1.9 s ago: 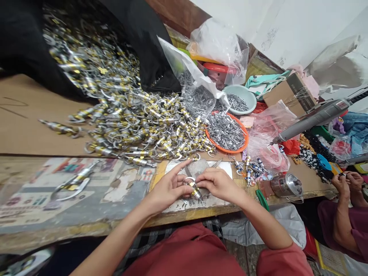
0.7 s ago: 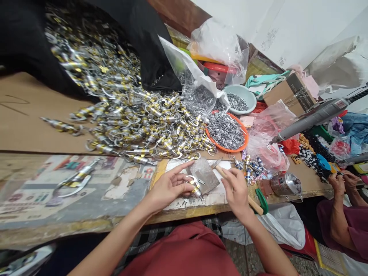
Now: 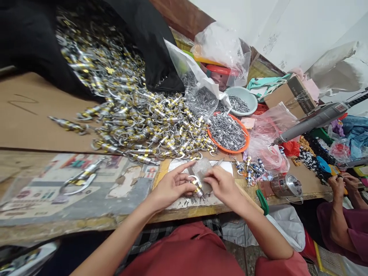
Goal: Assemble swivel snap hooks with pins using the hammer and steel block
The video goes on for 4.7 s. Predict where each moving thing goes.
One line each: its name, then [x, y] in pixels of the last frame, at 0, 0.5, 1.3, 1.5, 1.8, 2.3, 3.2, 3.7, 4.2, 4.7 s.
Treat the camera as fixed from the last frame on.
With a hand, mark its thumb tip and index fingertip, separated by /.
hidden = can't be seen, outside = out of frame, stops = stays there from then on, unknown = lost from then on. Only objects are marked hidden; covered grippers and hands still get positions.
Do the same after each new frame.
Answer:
wooden-handled hammer: [241, 189] [241, 189] [241, 189] [241, 189] [241, 189] [241, 189] [233, 175] [226, 188] [234, 179] [238, 173]
left hand: [199, 186]/[195, 163] [199, 186]/[195, 162] [198, 187]/[195, 163] [199, 186]/[195, 163] [199, 186]/[195, 163] [198, 186]/[195, 162] [198, 187]/[195, 163] [198, 187]/[196, 162] [198, 186]/[195, 165] [198, 186]/[196, 188]
right hand: [206, 178]/[203, 180] [196, 181]/[193, 183] [208, 179]/[204, 179] [201, 182]/[198, 185] [200, 180]/[198, 183] [197, 182]/[195, 184] [230, 184]/[230, 174] [231, 196]/[220, 183] [231, 189]/[229, 175] [234, 142]/[230, 139]

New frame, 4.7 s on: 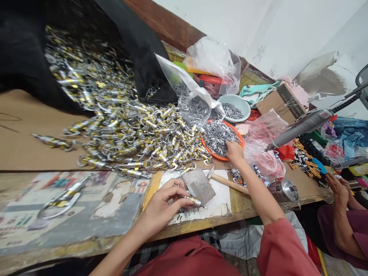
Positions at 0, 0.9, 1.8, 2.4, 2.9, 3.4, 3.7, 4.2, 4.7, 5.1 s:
left hand: [191, 198]/[190, 201] [192, 199]/[192, 201] [191, 201]/[192, 184] [190, 201]/[194, 199] [191, 197]/[193, 202] [191, 203]/[186, 177] [193, 203]/[191, 174] stops
right hand: [229, 148]/[225, 146] [222, 133]/[224, 129] [193, 192]/[192, 196] [200, 209]/[194, 201] [203, 212]/[191, 209] [213, 172]/[208, 174] [224, 150]/[221, 150] [223, 147]/[222, 149] [190, 194]/[191, 194] [187, 192]/[192, 188]

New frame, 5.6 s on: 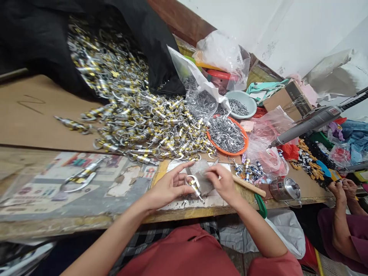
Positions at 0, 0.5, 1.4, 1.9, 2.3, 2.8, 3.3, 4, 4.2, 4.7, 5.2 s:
wooden-handled hammer: [239, 181] [230, 175] [226, 174] [222, 168] [233, 179] stops
silver and gold snap hook: [195, 186] [195, 187] [195, 188] [118, 182] [12, 176] stops
silver and gold snap hook: hidden hidden hidden hidden [143, 159] [163, 160] [197, 175] [197, 180] [197, 179] [195, 181] [196, 187]
left hand: [196, 189]/[195, 164] [197, 188]/[195, 163] [198, 189]/[195, 162] [68, 165]/[53, 147] [135, 158]/[139, 159] [155, 160]/[158, 158] [197, 177]/[197, 180] [195, 178]/[196, 177] [195, 178]/[196, 180] [199, 186]/[196, 169] [198, 184]/[196, 162]
right hand: [207, 172]/[207, 174] [228, 180]/[225, 170] [228, 178]/[224, 163] [224, 171]/[223, 165] [228, 141]/[228, 139] [233, 136]/[231, 133] [202, 172]/[204, 164] [203, 188]/[199, 183] [206, 192]/[196, 189] [201, 189]/[195, 186] [233, 147]/[229, 147]

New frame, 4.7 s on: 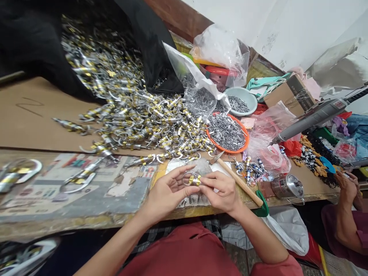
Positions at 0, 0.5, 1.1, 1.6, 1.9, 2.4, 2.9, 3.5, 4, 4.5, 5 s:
wooden-handled hammer: [237, 179] [237, 179] [237, 179] [237, 179] [237, 179] [237, 179] [237, 179] [233, 179] [223, 183] [218, 192] [230, 179]
silver and gold snap hook: [194, 180] [195, 186] [194, 186] [194, 186] [192, 183] [194, 185] stops
left hand: [198, 186]/[195, 168] [197, 183]/[195, 161] [196, 186]/[192, 158] [195, 186]/[193, 159] [196, 185]/[194, 159] [195, 185]/[194, 160] [195, 185]/[194, 160] [195, 186]/[194, 161] [195, 186]/[193, 160] [196, 185]/[193, 160] [196, 185]/[196, 175]
right hand: [200, 189]/[194, 185] [234, 145]/[230, 145] [234, 140]/[229, 138] [201, 181]/[194, 181] [199, 186]/[189, 181] [204, 181]/[198, 180] [202, 184]/[190, 185] [227, 176]/[221, 165] [229, 189]/[223, 175] [231, 192]/[219, 179] [229, 179]/[228, 168]

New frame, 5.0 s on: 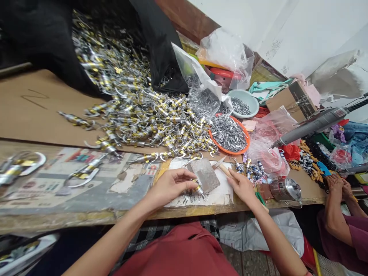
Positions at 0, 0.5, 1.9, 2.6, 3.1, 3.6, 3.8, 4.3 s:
left hand: [199, 184]/[198, 174] [201, 185]/[201, 185] [198, 184]/[200, 189] [196, 182]/[191, 160] [198, 184]/[196, 159] stops
right hand: [230, 179]/[229, 169] [231, 143]/[225, 140] [212, 194]/[202, 191] [229, 148]/[224, 147] [233, 142]/[229, 139] [201, 179]/[199, 181] [202, 180]/[196, 181] [205, 184]/[194, 183]

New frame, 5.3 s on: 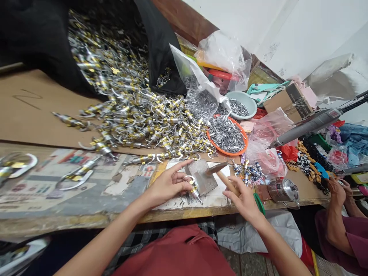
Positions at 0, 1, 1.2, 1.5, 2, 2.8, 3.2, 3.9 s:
silver and gold snap hook: [193, 189] [194, 189] [197, 189] [199, 185] [200, 185] [200, 186] [197, 184] [196, 183]
left hand: [194, 185]/[193, 161] [195, 184]/[195, 163] [197, 184]/[194, 183] [196, 183]/[196, 183] [195, 184]/[198, 184] [195, 185]/[198, 183] [195, 185]/[199, 172] [195, 184]/[197, 186]
right hand: [226, 191]/[226, 179] [223, 185]/[221, 170] [223, 181]/[222, 172] [229, 149]/[226, 147] [226, 147]/[224, 143] [228, 140]/[226, 140] [201, 182]/[197, 182] [208, 195]/[195, 193]

